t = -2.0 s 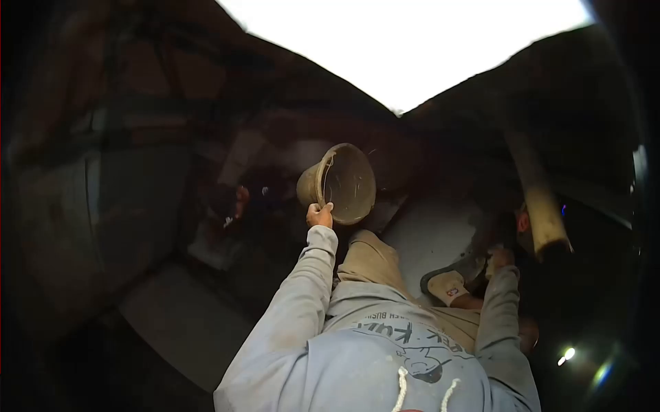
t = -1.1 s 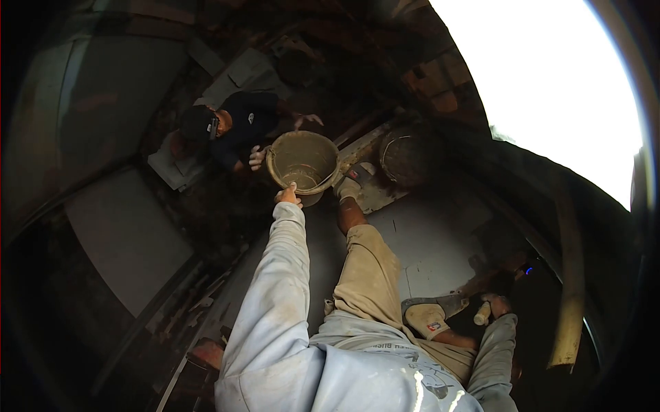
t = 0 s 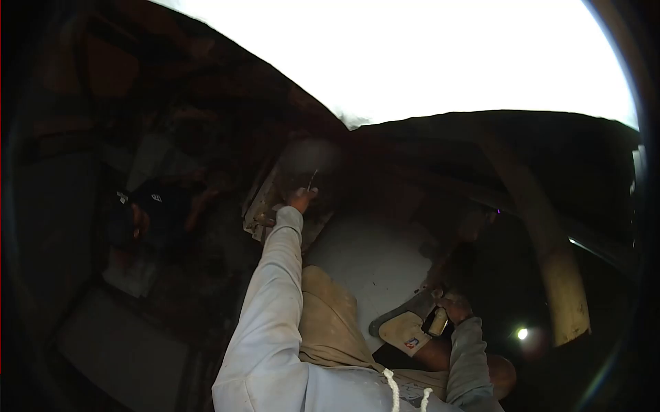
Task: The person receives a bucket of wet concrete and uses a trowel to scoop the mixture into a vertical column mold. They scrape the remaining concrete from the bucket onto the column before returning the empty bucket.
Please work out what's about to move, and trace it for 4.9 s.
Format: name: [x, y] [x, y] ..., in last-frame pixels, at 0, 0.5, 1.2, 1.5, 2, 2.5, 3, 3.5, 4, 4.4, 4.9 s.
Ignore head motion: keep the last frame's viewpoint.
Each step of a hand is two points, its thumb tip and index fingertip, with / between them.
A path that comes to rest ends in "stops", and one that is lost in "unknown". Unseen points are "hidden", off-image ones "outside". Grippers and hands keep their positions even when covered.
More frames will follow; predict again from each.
bucket of wet concrete: [312, 170] [301, 200] [447, 303] [516, 315] [500, 277] [504, 274] [502, 270] [491, 264] [492, 263] [484, 257] [490, 263]
wooden-handled trowel: [445, 297] [450, 294] [456, 300] [478, 319] [461, 310] [456, 306] [482, 292] [454, 304] [496, 334] [534, 240] [512, 297]
left hand: [315, 190]/[309, 191] [315, 198]/[303, 198] [464, 321]/[460, 314] [535, 325]/[527, 331] [523, 279]/[512, 280] [526, 275]/[518, 282] [517, 285]/[505, 290] [524, 234]/[513, 243] [523, 227]/[514, 236] [513, 217]/[507, 222] [521, 227]/[515, 233]
right hand: [440, 299]/[439, 296] [440, 299]/[438, 297] [435, 308]/[433, 307] [454, 326]/[452, 327] [440, 325]/[442, 320] [435, 325]/[435, 322] [473, 307]/[467, 302] [442, 320]/[442, 311] [483, 370]/[484, 364] [537, 242]/[532, 235] [498, 332]/[497, 324]

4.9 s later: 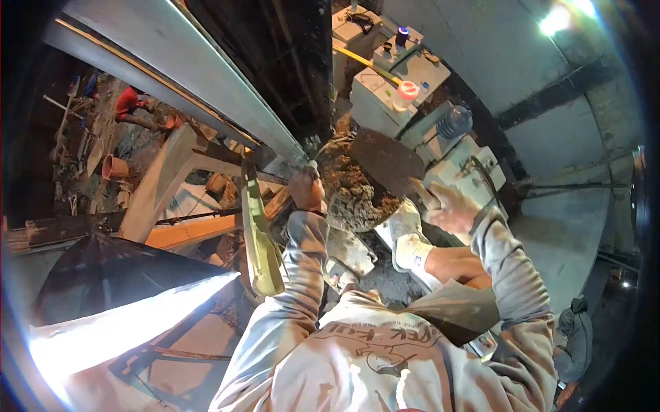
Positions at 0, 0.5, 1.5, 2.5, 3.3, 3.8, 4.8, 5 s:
wooden-handled trowel: [400, 173] [380, 222] [396, 226] [407, 152] [385, 192] [387, 196] [407, 228] [402, 198]
right hand: [430, 213]/[431, 199] [389, 248]/[388, 243] [416, 268]/[418, 261] [447, 185]/[439, 173] [410, 226]/[412, 215] [392, 224]/[390, 213] [425, 265]/[429, 263] [435, 245]/[438, 238]

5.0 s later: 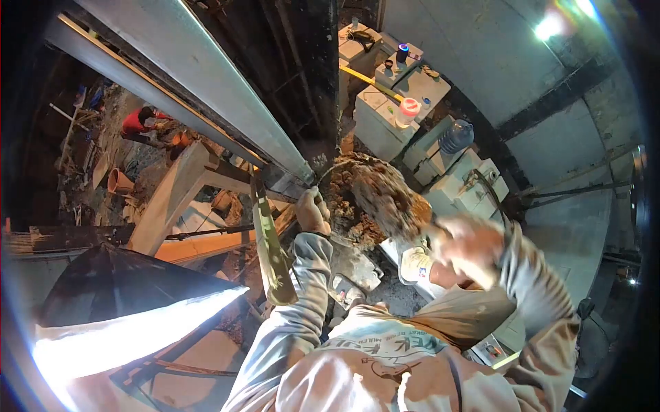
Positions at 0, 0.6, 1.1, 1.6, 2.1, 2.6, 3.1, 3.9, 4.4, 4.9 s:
wooden-handled trowel: [406, 211] [403, 149] [398, 193] [378, 169] [372, 186] [385, 178] [378, 215] [416, 237] [346, 149] [422, 216]
left hand: [313, 187]/[314, 201] [317, 184]/[321, 197] [333, 186]/[337, 199] [389, 194]/[385, 204] [390, 192]/[386, 202] [336, 179]/[342, 194] [351, 181]/[354, 198] [317, 182]/[320, 195] [321, 183]/[325, 193] [336, 181]/[342, 193]
right hand: [438, 253]/[441, 248] [435, 181]/[427, 171] [417, 224]/[417, 214] [390, 197]/[391, 186] [412, 193]/[407, 187] [407, 194]/[407, 194] [386, 230]/[383, 224] [438, 269]/[434, 265] [350, 150]/[348, 152] [446, 240]/[449, 235]

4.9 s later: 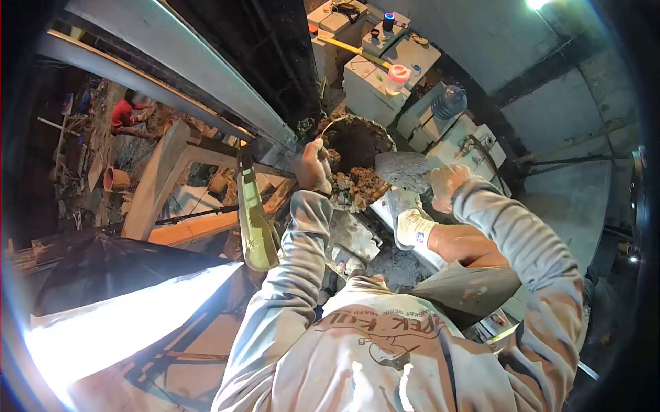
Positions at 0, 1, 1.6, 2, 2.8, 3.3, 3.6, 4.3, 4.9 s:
wooden-handled trowel: [411, 173] [366, 183] [401, 201] [364, 131] [401, 132] [377, 159] [369, 173] [411, 206] [319, 85]
left hand: [317, 139]/[323, 151] [309, 141]/[314, 156] [299, 143]/[304, 156] [292, 155]/[306, 169] [303, 143]/[315, 160] [297, 142]/[304, 162] [295, 145]/[301, 162] [293, 146]/[301, 163] [289, 149]/[295, 163]
right hand: [440, 198]/[442, 192] [370, 199]/[370, 200] [426, 226]/[427, 231] [398, 148]/[408, 145] [430, 144]/[430, 141] [387, 185]/[386, 173] [367, 190]/[369, 189] [434, 239]/[441, 236] [316, 97]/[319, 97]

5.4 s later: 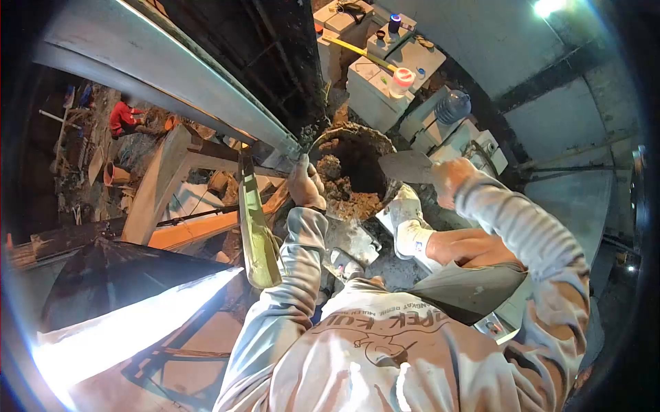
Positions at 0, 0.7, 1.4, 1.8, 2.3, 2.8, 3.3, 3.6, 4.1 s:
wooden-handled trowel: [415, 168] [357, 204] [372, 187] [413, 217] [322, 112] [405, 167] [369, 148] [379, 146] [426, 137]
left hand: [301, 156]/[307, 174] [312, 155]/[314, 176] [306, 153]/[308, 173] [302, 157]/[306, 174] [297, 161]/[301, 170] [302, 159]/[308, 167] [293, 185]/[297, 184] [298, 196]/[300, 202] [356, 210]/[339, 209]
right hand: [449, 192]/[444, 184] [355, 219]/[358, 225] [381, 222]/[381, 214] [438, 253]/[445, 247] [316, 111]/[320, 110] [445, 199]/[436, 182] [390, 153]/[392, 154] [413, 162]/[406, 150] [465, 172]/[461, 150]

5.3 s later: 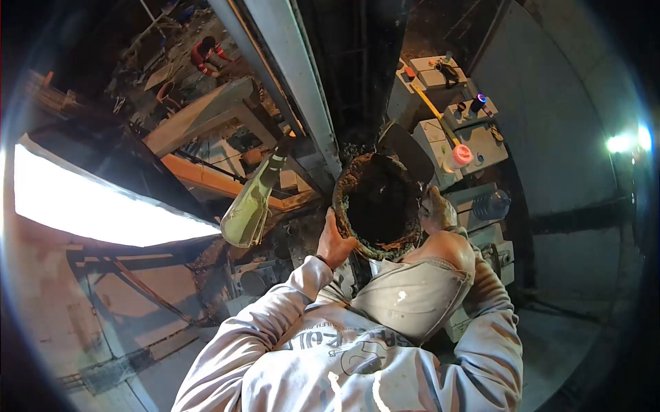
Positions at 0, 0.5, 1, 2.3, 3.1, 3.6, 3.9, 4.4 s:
bucket of wet concrete: [378, 206] [385, 205] [389, 205] [399, 212] [381, 203] [369, 210] [351, 227] [291, 283]
wooden-handled trowel: [412, 165] [391, 202] [411, 182] [406, 234] [408, 220] [410, 220] [411, 227] [393, 241]
left hand: [353, 237]/[328, 207] [358, 234]/[342, 200] [358, 232]/[335, 198] [377, 236]/[362, 197] [351, 230]/[343, 208] [339, 228]/[333, 223] [324, 246]/[327, 240] [272, 293]/[268, 287]
right hand: [420, 203]/[421, 196] [418, 223]/[419, 213] [432, 217]/[434, 202] [425, 259]/[423, 254] [427, 242]/[432, 248] [423, 250]/[426, 238] [420, 269]/[424, 263] [395, 266]/[401, 270]

